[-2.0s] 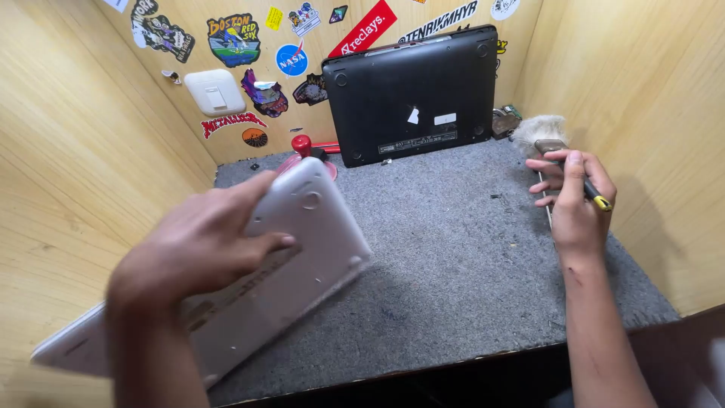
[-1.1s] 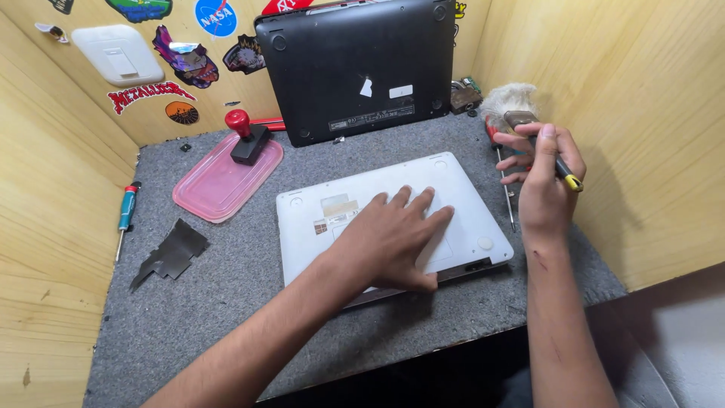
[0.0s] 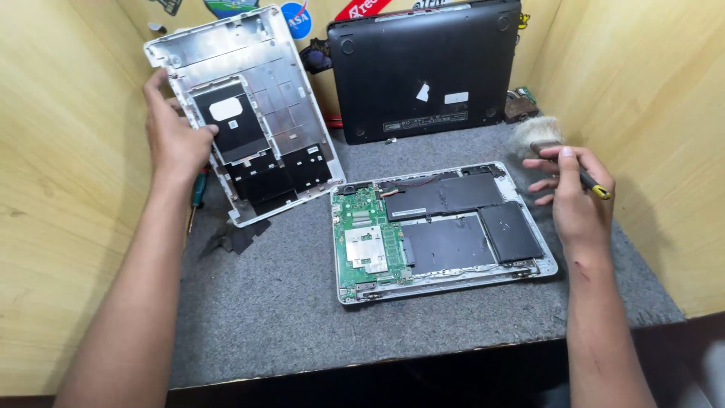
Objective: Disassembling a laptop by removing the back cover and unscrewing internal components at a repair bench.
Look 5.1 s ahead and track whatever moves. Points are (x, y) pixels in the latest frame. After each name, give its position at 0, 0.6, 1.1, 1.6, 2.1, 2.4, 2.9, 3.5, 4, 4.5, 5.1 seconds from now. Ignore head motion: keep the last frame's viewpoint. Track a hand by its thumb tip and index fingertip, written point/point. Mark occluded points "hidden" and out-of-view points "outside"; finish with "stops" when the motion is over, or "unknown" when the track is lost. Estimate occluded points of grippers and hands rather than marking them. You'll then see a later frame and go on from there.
white laptop back cover: (247, 116) (228, 117) (245, 189) (234, 183) (238, 191) (237, 192) (247, 190) stops
dusting brush with black and yellow handle: (558, 156) (545, 166) (536, 168) (541, 169) (541, 174) (542, 173) (532, 164) (539, 167) stops
left hand: (214, 130)/(164, 72) (191, 137)/(138, 92) (338, 201)/(332, 170) (308, 202)/(318, 157) (327, 198)/(327, 171) (327, 201)/(330, 178) (341, 190)/(357, 175) (384, 204)/(386, 180) (381, 202)/(384, 175) (379, 197)/(369, 168) (377, 196)/(375, 174)
right hand: (564, 149)/(541, 157) (522, 175)/(526, 163) (517, 178)/(520, 166) (531, 180)/(527, 171) (532, 182)/(528, 175) (532, 185)/(529, 177) (511, 179)/(513, 165) (521, 190)/(527, 160) (518, 189)/(519, 166) stops

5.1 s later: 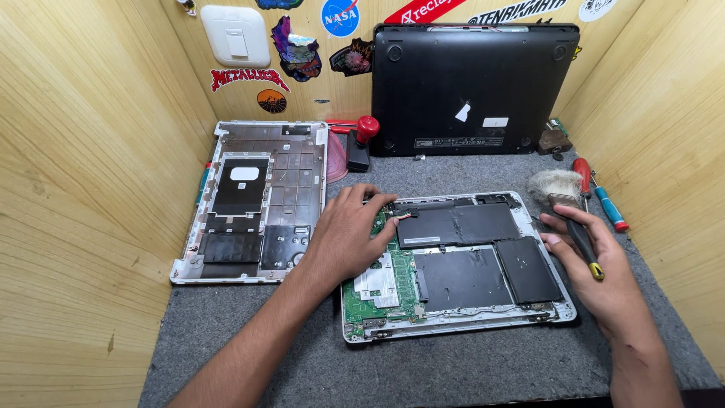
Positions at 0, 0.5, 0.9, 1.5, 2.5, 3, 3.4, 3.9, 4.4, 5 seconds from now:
white laptop back cover: (258, 199) (258, 199) (258, 199) (258, 199) (215, 151) (190, 164) (188, 158) (158, 146) stops
dusting brush with black and yellow handle: (569, 216) (570, 217) (570, 217) (581, 214) (584, 216) (586, 219) (589, 222) (591, 223) (585, 218) (668, 178)
left hand: (396, 221)/(394, 195) (383, 208)/(381, 205) (381, 212)/(378, 206) (379, 208)/(376, 198) (199, 108)/(194, 45) (129, 129)/(142, 81) (122, 121)/(159, 51) (211, 125)/(234, 63) (263, 116)/(245, 43) (369, 193)/(379, 191)
right hand: (549, 238)/(553, 210) (551, 239)/(553, 211) (550, 240)/(554, 210) (569, 229)/(581, 208) (569, 235)/(575, 210) (569, 237)/(574, 212) (571, 241)/(575, 214) (573, 241)/(577, 215) (569, 239)/(573, 212) (706, 172)/(691, 164)

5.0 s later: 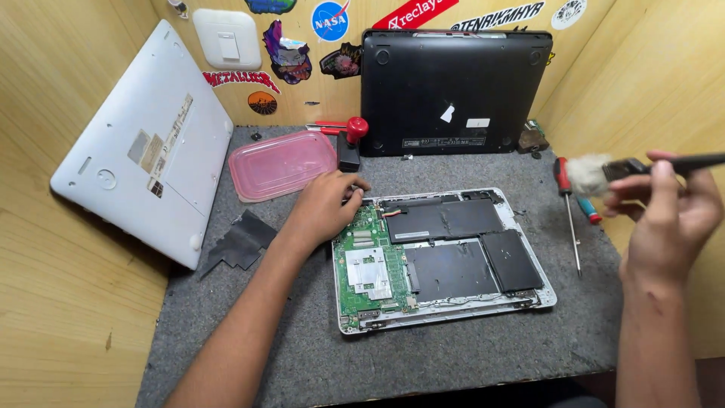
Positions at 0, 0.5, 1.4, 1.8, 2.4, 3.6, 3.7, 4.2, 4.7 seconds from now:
dusting brush with black and yellow handle: (629, 170) (524, 170) (524, 196) (511, 179) stops
left hand: (358, 192)/(367, 189) (359, 192)/(366, 191) (359, 194)/(365, 190) (359, 192)/(366, 192) (393, 204)/(389, 187) (393, 202)/(389, 201) (391, 204)/(389, 200) (386, 202)/(379, 201) (385, 197)/(383, 198)
right hand: (662, 164)/(649, 158) (592, 209)/(605, 193) (518, 195)/(516, 205) (542, 205)/(540, 192) (492, 194)/(484, 180) stops

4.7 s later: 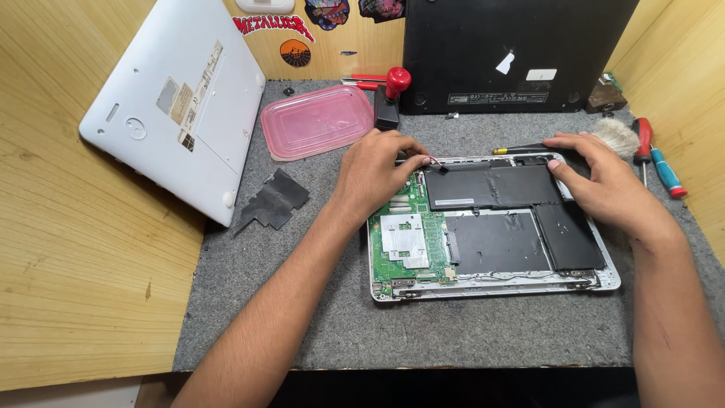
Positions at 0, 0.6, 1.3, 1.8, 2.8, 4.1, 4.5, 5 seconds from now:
white laptop body: (487, 227) (515, 229) stops
red-handled screwdriver: (643, 164) (643, 164) (675, 199) outside outside outside outside outside
left hand: (427, 159)/(425, 160) (407, 149)/(416, 150) (404, 152)/(415, 154) (417, 149)/(421, 153) (432, 157)/(436, 160) outside outside (717, 138)/outside
right hand: (554, 162)/(544, 144) (676, 131)/(657, 128) (649, 193)/(641, 202) (672, 155)/(669, 151) (616, 215)/(631, 208) (599, 241)/(607, 227) (596, 241)/(602, 241) (581, 226)/(582, 213)

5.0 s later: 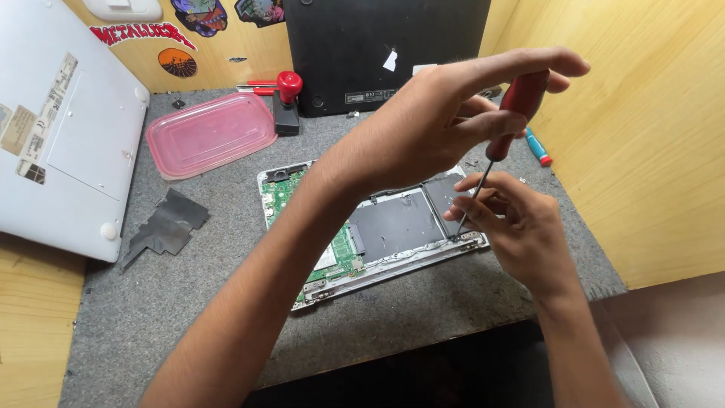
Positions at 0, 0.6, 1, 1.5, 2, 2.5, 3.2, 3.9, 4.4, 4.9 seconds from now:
red-handled screwdriver: (494, 156) (500, 148) (511, 141) (486, 142) (495, 149) (511, 148) (503, 143) (503, 146) (505, 152) (501, 154)
left hand: (524, 115)/(581, 68) (538, 133)/(577, 71) (506, 154)/(526, 88) (471, 196)/(483, 198) (476, 207)/(485, 191) (466, 199)/(490, 181) (478, 192)/(487, 183) stops
right hand: (458, 205)/(459, 193) (611, 76)/(604, 35) (546, 50)/(549, 78) (490, 56)/(511, 76) (543, 22)/(520, 95) (582, 20)/(556, 84) (554, 22)/(542, 76) (558, 20)/(545, 82) (564, 20)/(547, 90) (559, 25)/(544, 94)

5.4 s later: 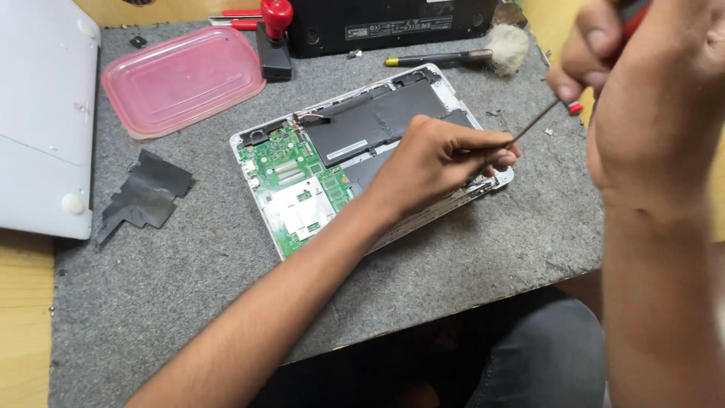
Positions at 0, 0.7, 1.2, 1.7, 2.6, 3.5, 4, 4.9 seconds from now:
red-handled screwdriver: (561, 97) (546, 74) (556, 108) (550, 97) (542, 81) (545, 113) (567, 96) (579, 110)
left hand: (502, 167)/(517, 141) (505, 154)/(510, 134) (500, 173)/(511, 153) (500, 166)/(512, 146) (498, 158)/(514, 135) (504, 175)/(516, 153) (509, 166)/(518, 147) (516, 176)/(527, 152)
right hand: outside/(618, 16) outside outside/(691, 21) outside/(656, 3) outside outside/(636, 32) outside (625, 77)/outside

